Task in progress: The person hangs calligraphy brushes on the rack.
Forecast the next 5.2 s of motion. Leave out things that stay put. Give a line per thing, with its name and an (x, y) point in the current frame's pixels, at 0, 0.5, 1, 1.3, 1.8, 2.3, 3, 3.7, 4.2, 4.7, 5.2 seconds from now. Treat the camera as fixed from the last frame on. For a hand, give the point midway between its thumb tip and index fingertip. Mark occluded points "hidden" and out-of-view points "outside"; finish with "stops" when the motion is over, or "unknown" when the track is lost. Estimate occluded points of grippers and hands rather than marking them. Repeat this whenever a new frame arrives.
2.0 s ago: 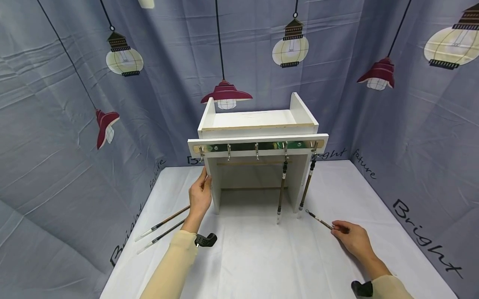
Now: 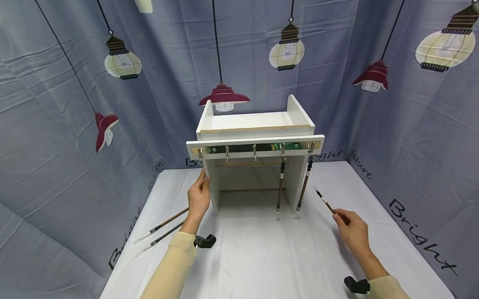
brown calligraphy brush: (338, 217) (339, 213) (337, 206) (336, 204) (333, 200) (322, 198) (303, 193) (287, 191) (274, 190) (266, 189) (266, 189)
right hand: (341, 213) (344, 211) (343, 206) (342, 203) (338, 200) (326, 195) (308, 192) (292, 192) (279, 191) (271, 190) (271, 191)

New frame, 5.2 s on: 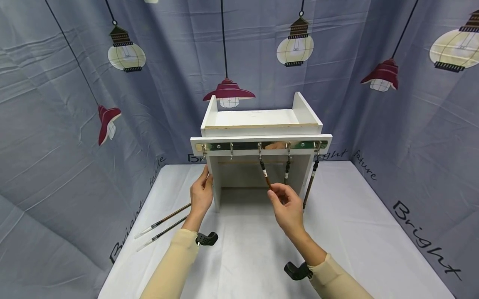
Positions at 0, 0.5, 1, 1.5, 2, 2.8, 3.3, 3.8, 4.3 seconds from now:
brown calligraphy brush: (270, 188) (268, 187) (266, 186) (262, 186) stops
right hand: (275, 190) (274, 189) (271, 188) (266, 185) (264, 184) (271, 185) (284, 188) (306, 187) (324, 182)

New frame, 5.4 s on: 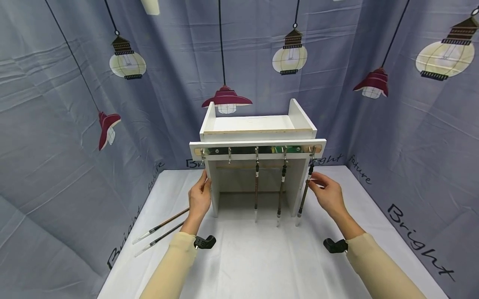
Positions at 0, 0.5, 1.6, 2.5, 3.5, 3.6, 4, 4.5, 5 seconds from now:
left hand: (214, 174) (213, 174) (214, 174) (203, 200) (192, 217) (192, 217) (191, 217) (191, 221) (192, 222)
right hand: (317, 177) (308, 175) stops

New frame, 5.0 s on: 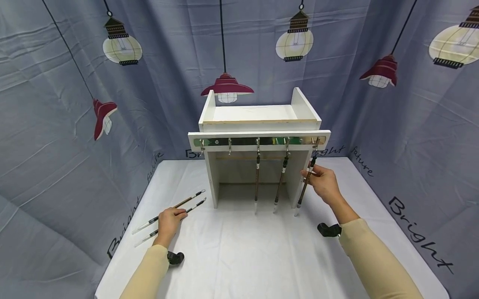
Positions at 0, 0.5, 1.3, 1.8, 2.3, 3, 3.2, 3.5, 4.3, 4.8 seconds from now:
dark calligraphy brush: (173, 220) (173, 220) (177, 212) (180, 206) (184, 204) (194, 206) (201, 204) (209, 200) (222, 193) (223, 190)
left hand: (192, 212) (193, 212) (195, 201) (193, 197) (193, 196) (204, 197) (211, 196) (218, 192) (231, 187) (232, 186)

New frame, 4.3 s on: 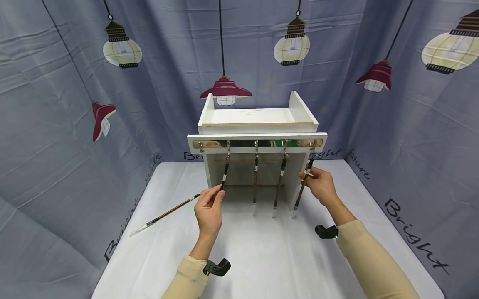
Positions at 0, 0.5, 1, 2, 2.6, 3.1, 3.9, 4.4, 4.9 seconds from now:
dark calligraphy brush: (220, 194) (222, 192) (225, 190) (230, 186) stops
left hand: (230, 189) (230, 188) (232, 186) (236, 183) (238, 180) (230, 182) (204, 191) (192, 193) (183, 200)

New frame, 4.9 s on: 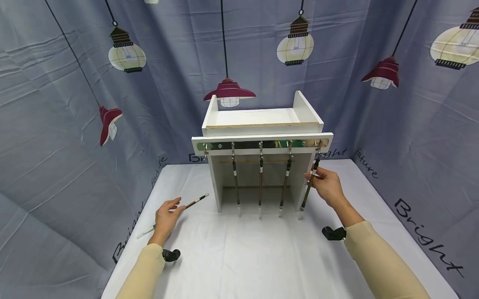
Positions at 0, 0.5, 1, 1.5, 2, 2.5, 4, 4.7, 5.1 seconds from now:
brown calligraphy brush: (174, 214) (174, 214) (175, 214) (176, 215) (176, 215) (179, 213) (182, 206) (190, 206) (196, 205)
left hand: (188, 202) (186, 205) (185, 207) (186, 210) (186, 211) (187, 208) (189, 202) (196, 203) (201, 202)

